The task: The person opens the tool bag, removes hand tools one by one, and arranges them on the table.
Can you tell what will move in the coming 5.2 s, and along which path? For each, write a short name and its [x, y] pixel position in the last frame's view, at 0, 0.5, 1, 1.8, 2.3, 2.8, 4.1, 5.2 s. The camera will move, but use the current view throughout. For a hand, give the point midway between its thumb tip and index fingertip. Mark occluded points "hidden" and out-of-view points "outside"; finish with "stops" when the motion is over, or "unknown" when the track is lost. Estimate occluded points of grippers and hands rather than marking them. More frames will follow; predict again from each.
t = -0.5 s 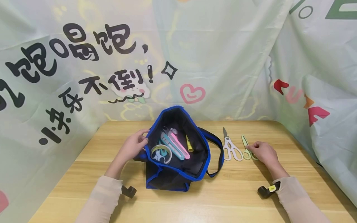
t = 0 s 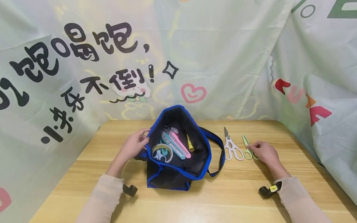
white tape roll: [162, 153] [162, 153] [162, 153] [162, 153] [162, 153] [162, 153] [163, 152] [208, 130]
right hand: [255, 149] [254, 149] [253, 145] [221, 129] [197, 127] [175, 141] [171, 158] [214, 141]

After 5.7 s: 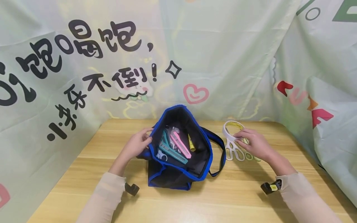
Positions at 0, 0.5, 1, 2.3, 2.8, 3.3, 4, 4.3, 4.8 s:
white tape roll: [234, 131] [259, 136] [265, 141] [267, 146] stops
right hand: [239, 141] [263, 146] [270, 150] [271, 154] [271, 146] [251, 136] [206, 128] [187, 126] [175, 130]

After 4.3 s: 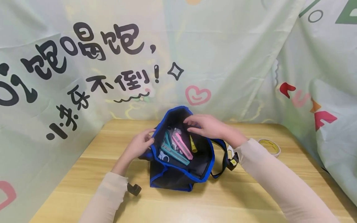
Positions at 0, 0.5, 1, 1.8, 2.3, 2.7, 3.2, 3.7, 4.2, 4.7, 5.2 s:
light blue scissors: [163, 156] [163, 156] [163, 156] [163, 156] [164, 156] [164, 157] [164, 157] [166, 157] [167, 160] [168, 161] [175, 156]
right hand: [189, 127] [177, 132] [170, 147] [170, 163] [168, 158] [170, 154] [170, 158] [169, 161] [171, 164] [172, 163] [177, 152]

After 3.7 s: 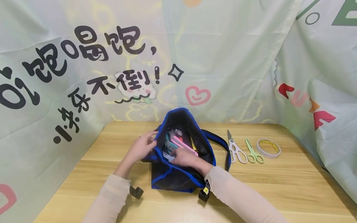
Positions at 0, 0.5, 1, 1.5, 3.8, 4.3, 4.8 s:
light blue scissors: [168, 157] [170, 160] [171, 161] [177, 155] hidden hidden [290, 155]
right hand: [172, 161] [174, 163] [175, 163] [179, 152] unknown

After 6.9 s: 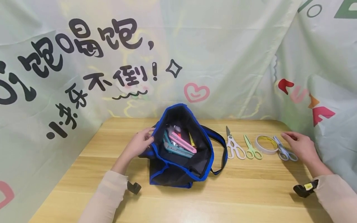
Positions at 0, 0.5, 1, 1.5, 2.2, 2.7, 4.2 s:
yellow glue stick: [192, 140] [192, 140] [192, 140] [192, 140] [192, 140] [192, 136] [202, 125]
right hand: [288, 135] [258, 126] [222, 124] [194, 129] [190, 137] [197, 143] [205, 125]

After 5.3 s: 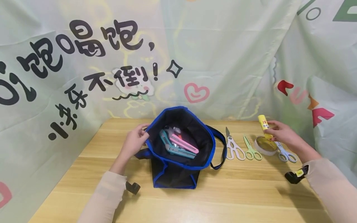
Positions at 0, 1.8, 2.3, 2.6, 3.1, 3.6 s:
yellow glue stick: [265, 127] hidden hidden [292, 150] [292, 150] hidden

